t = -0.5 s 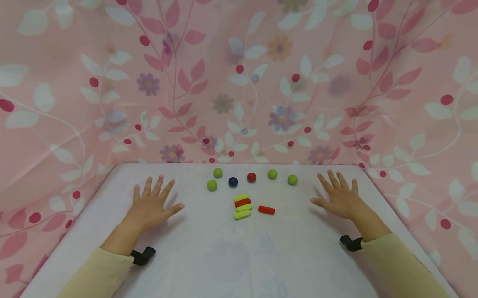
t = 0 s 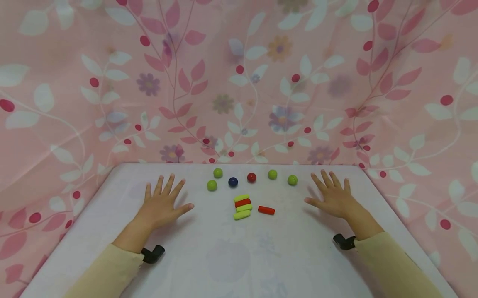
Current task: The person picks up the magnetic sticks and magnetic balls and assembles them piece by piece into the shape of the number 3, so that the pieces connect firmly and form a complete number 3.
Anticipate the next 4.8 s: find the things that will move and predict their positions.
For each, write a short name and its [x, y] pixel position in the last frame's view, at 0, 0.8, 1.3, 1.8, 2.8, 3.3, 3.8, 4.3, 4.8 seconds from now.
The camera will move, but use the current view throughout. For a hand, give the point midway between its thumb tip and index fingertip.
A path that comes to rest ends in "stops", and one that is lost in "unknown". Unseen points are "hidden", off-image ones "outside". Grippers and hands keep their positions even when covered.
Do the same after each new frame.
green magnetic ball: [292, 180] [292, 180] [292, 180] [292, 180] [292, 180] [292, 180] [291, 181] [292, 184] [289, 191]
left hand: [186, 194] [203, 191] [214, 192] [226, 195] [248, 199] [254, 201] [260, 205] [264, 208] [265, 211]

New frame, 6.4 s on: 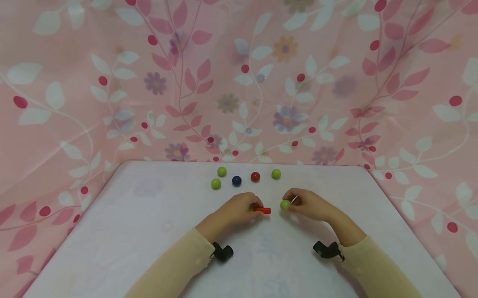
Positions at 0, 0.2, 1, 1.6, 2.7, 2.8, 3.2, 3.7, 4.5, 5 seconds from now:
red magnetic stick: [263, 210] [260, 212] [256, 216] [255, 219] [255, 224] stops
green magnetic ball: [285, 205] [281, 209] [272, 221] [269, 223] stops
left hand: [261, 213] [259, 216] [253, 220] [253, 223] [252, 227] [252, 227] [252, 227] [251, 227] [235, 212] [222, 189]
right hand: [284, 207] [281, 211] [271, 222] [267, 223] [266, 225] stops

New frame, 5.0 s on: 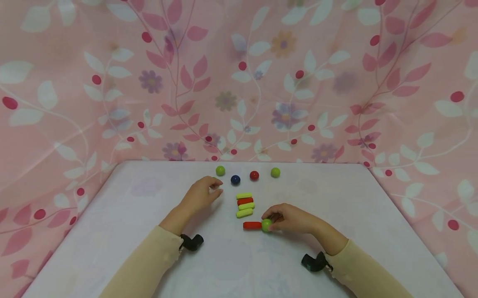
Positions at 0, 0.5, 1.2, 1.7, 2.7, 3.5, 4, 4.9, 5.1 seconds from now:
green magnetic ball: [214, 183] [214, 183] [214, 183] [213, 187] [212, 200] [217, 212] [225, 222] [236, 225] [238, 226]
left hand: [220, 189] [216, 182] [215, 183] [215, 188] [212, 201] [218, 214] [226, 224] [237, 227] [238, 228]

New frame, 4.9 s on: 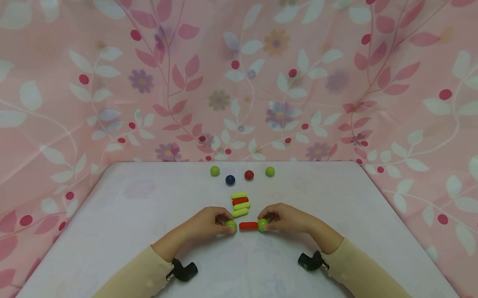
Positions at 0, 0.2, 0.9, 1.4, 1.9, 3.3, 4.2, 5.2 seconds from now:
yellow magnetic stick: [240, 212] [240, 212] [240, 212] [240, 212] [240, 212] [239, 212] [248, 208] [263, 208]
right hand: [260, 226] [260, 226] [260, 227] [258, 227] [257, 220] [241, 212] [250, 209] [264, 206]

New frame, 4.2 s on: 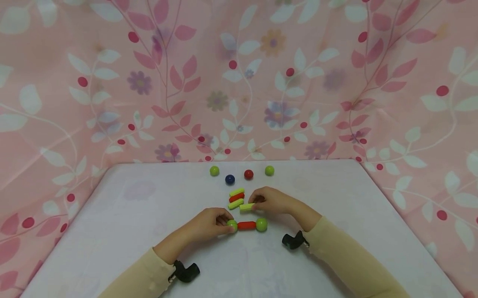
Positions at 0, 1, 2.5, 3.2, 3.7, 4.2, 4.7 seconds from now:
yellow magnetic stick: [247, 207] [262, 207] [261, 207] stops
left hand: [232, 227] [233, 227] [242, 227] stops
right hand: [250, 208] [263, 205] [259, 201] [255, 202] [255, 203] [259, 201] [269, 188]

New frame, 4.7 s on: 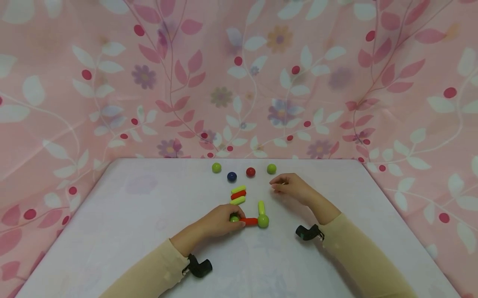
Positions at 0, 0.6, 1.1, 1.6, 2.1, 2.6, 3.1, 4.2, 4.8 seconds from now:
green magnetic ball: [271, 169] [271, 169] [271, 169] [271, 169] [272, 169] [272, 171] [273, 177] [266, 195] [262, 194]
right hand: [271, 186] [276, 174] [276, 168] [274, 165] [271, 167] [271, 169] [272, 176] [264, 194] [260, 194]

